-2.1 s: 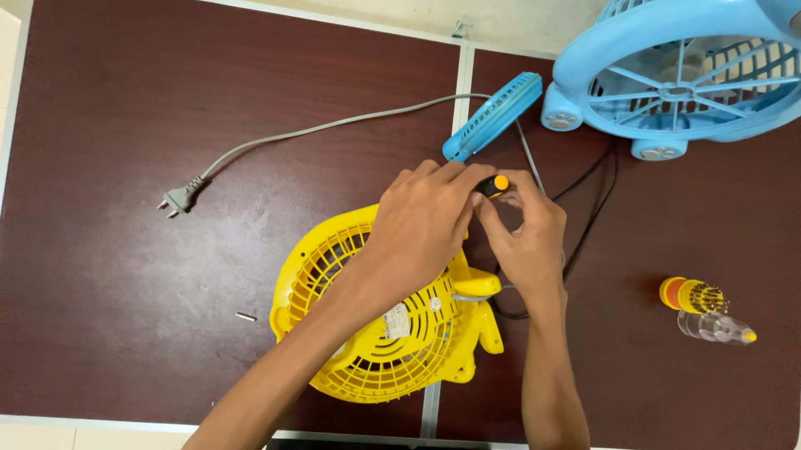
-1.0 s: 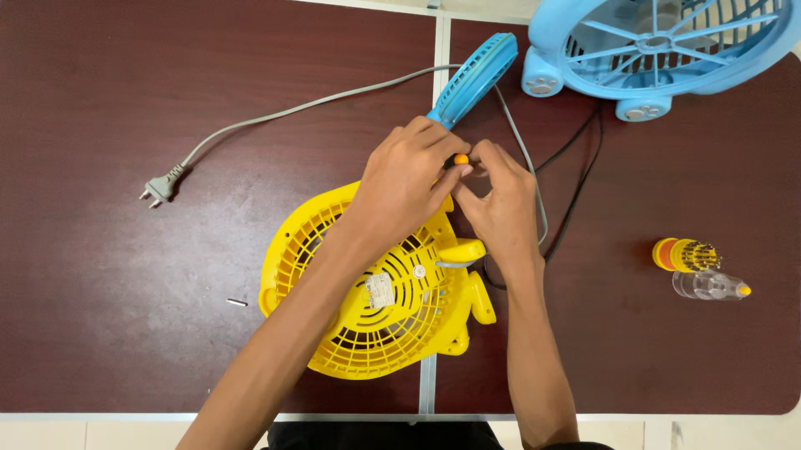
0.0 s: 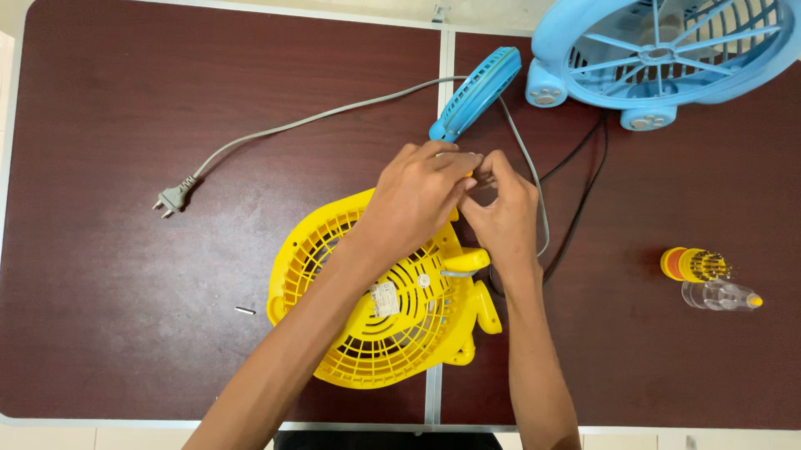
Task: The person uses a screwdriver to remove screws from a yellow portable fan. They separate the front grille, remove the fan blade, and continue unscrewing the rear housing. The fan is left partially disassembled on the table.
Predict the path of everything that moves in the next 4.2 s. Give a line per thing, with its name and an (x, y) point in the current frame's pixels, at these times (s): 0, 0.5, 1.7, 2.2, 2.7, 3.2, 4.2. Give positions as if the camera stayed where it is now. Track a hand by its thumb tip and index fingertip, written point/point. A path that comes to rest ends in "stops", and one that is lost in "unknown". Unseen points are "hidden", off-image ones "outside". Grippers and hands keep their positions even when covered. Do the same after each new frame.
left hand: (471, 184)/(474, 167) (470, 177)/(458, 172) (458, 180)/(466, 160) (461, 180)/(471, 159) (464, 176)/(467, 157) (471, 175)/(459, 158) (470, 173)/(469, 155)
right hand: (454, 179)/(477, 175) (453, 185)/(470, 172) (453, 183)/(458, 159) (454, 182)/(466, 164) (456, 181)/(462, 158) (458, 185)/(456, 155) (456, 183)/(463, 153)

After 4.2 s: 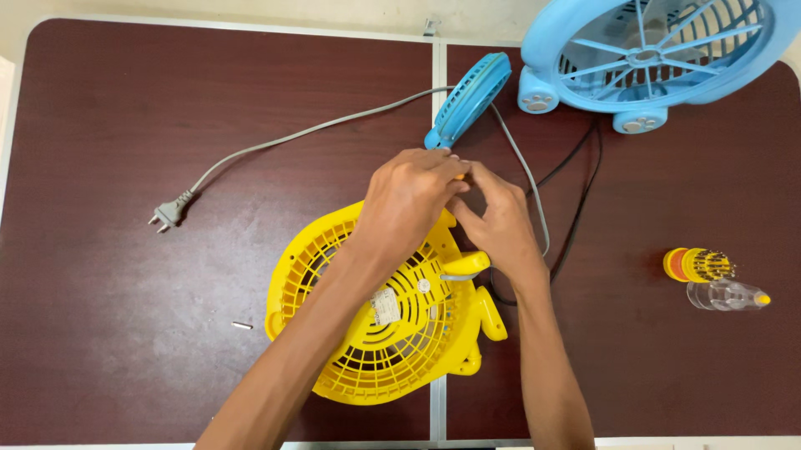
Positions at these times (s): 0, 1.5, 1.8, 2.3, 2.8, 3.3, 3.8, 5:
right hand: (448, 196)/(454, 167) (454, 193)/(461, 144) (455, 191)/(465, 138) (446, 193)/(465, 145) (446, 195)/(470, 122) (450, 196)/(467, 132) (449, 193)/(464, 131) (451, 195)/(459, 140)

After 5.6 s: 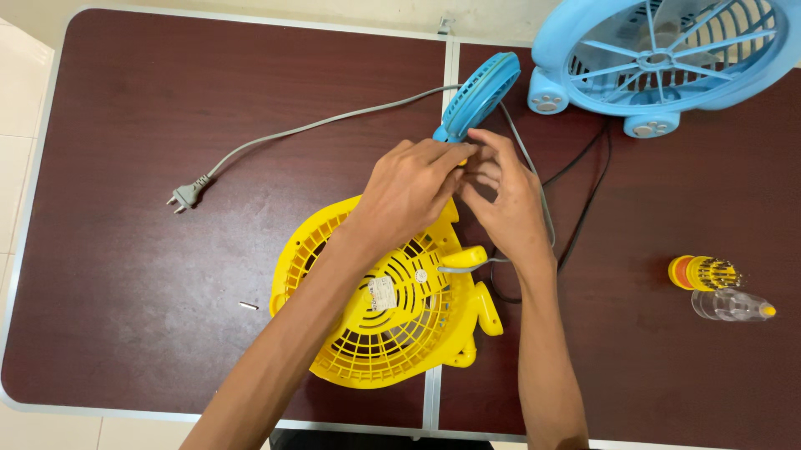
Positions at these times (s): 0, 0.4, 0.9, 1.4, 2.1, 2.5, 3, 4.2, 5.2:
black and orange screwdriver: (457, 167) (454, 170) (454, 174) (452, 174) (454, 168) (468, 170) (479, 200) (468, 218) (465, 223)
left hand: (463, 176)/(468, 153) (465, 182)/(457, 153) (475, 186)/(454, 160) (472, 183)/(450, 162) (469, 176)/(452, 157) (478, 181)/(462, 161) (483, 212)/(473, 191) (468, 231)/(471, 208) (472, 237)/(462, 219)
right hand: (457, 183)/(471, 132) (455, 184)/(470, 131) (451, 188)/(467, 127) (454, 188)/(466, 130) (454, 184)/(463, 132) (463, 194)/(468, 145) (477, 225)/(480, 199) (476, 233)/(467, 212) (475, 235)/(461, 216)

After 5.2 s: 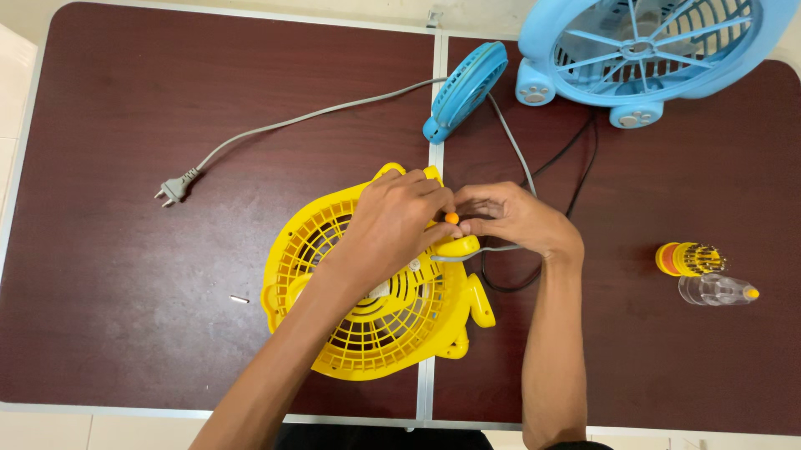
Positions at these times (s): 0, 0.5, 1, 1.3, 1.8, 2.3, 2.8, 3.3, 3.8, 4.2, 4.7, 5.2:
left hand: (455, 232)/(445, 214) (446, 231)/(460, 210) (457, 233)/(448, 216) (445, 229)/(456, 208) (440, 229)/(443, 218) (447, 233)/(458, 207) (451, 232)/(450, 219) (450, 233)/(453, 219) (451, 233)/(458, 209) (452, 227)/(447, 219) (456, 234)/(461, 218) (467, 228)/(458, 205)
right hand: (459, 231)/(446, 213) (459, 229)/(442, 215) (459, 229)/(452, 202) (458, 223)/(459, 197) (458, 228)/(451, 208) (460, 230)/(455, 206) (458, 237)/(455, 210) (456, 225)/(443, 218) (456, 223)/(445, 214) (459, 229)/(445, 207) (459, 226)/(444, 218) (457, 222)/(445, 211)

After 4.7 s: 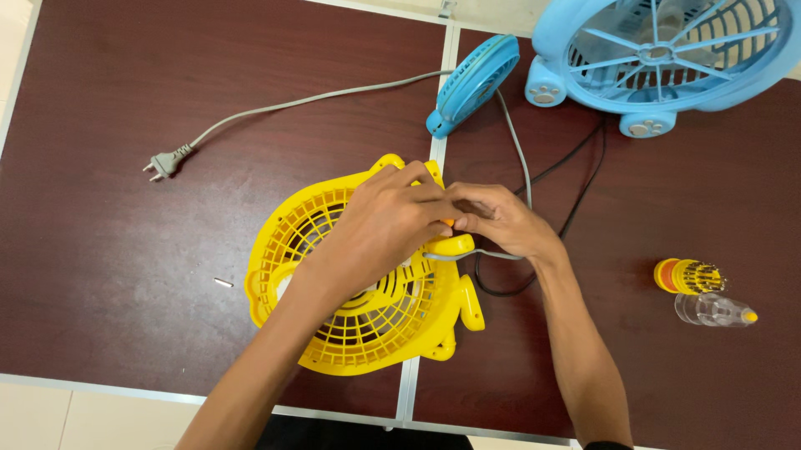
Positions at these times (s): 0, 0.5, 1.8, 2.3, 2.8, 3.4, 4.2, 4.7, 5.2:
left hand: (448, 234)/(454, 218) (459, 228)/(451, 204) (447, 229)/(446, 208) (448, 233)/(445, 225) (426, 235)/(451, 219) (450, 237)/(456, 216) (447, 240)/(457, 202) stops

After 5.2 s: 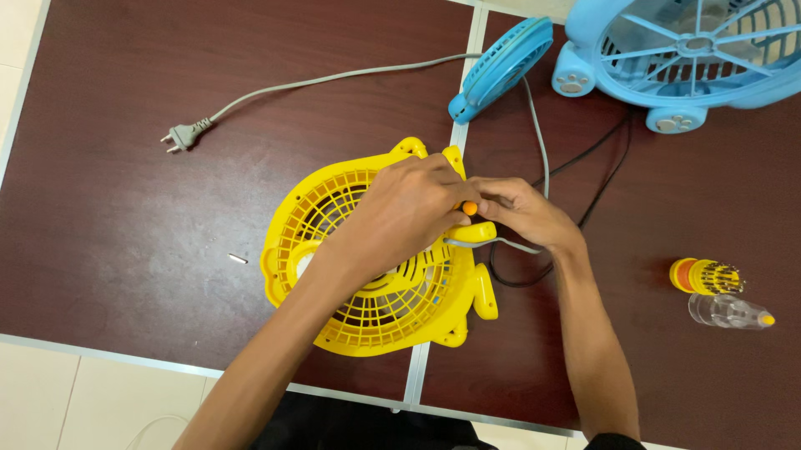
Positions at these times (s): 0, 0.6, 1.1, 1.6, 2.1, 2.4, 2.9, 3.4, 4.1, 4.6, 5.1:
black and orange screwdriver: (467, 209) (471, 208) (460, 191) (445, 184) (441, 184) (438, 178) (442, 161) (427, 142) (396, 122) (361, 121) (326, 132)
left hand: (467, 222)/(468, 206) (469, 225)/(480, 198) (458, 204)/(461, 178) (442, 194)/(442, 173) (443, 197)/(438, 176) (436, 187)/(434, 164) (430, 159)/(426, 132) (402, 137)/(395, 110) (372, 121)/(367, 87) (346, 118)/(340, 85) (313, 137)/(308, 107)
right hand: (475, 208)/(457, 200) (469, 224)/(458, 198) (457, 228)/(450, 205) (464, 231)/(456, 215) (458, 241)/(451, 221) (459, 206)/(462, 193) (460, 192)/(462, 173) (464, 174)/(463, 160) (430, 154)/(428, 136) (377, 153)/(373, 133) (336, 167)/(332, 159)

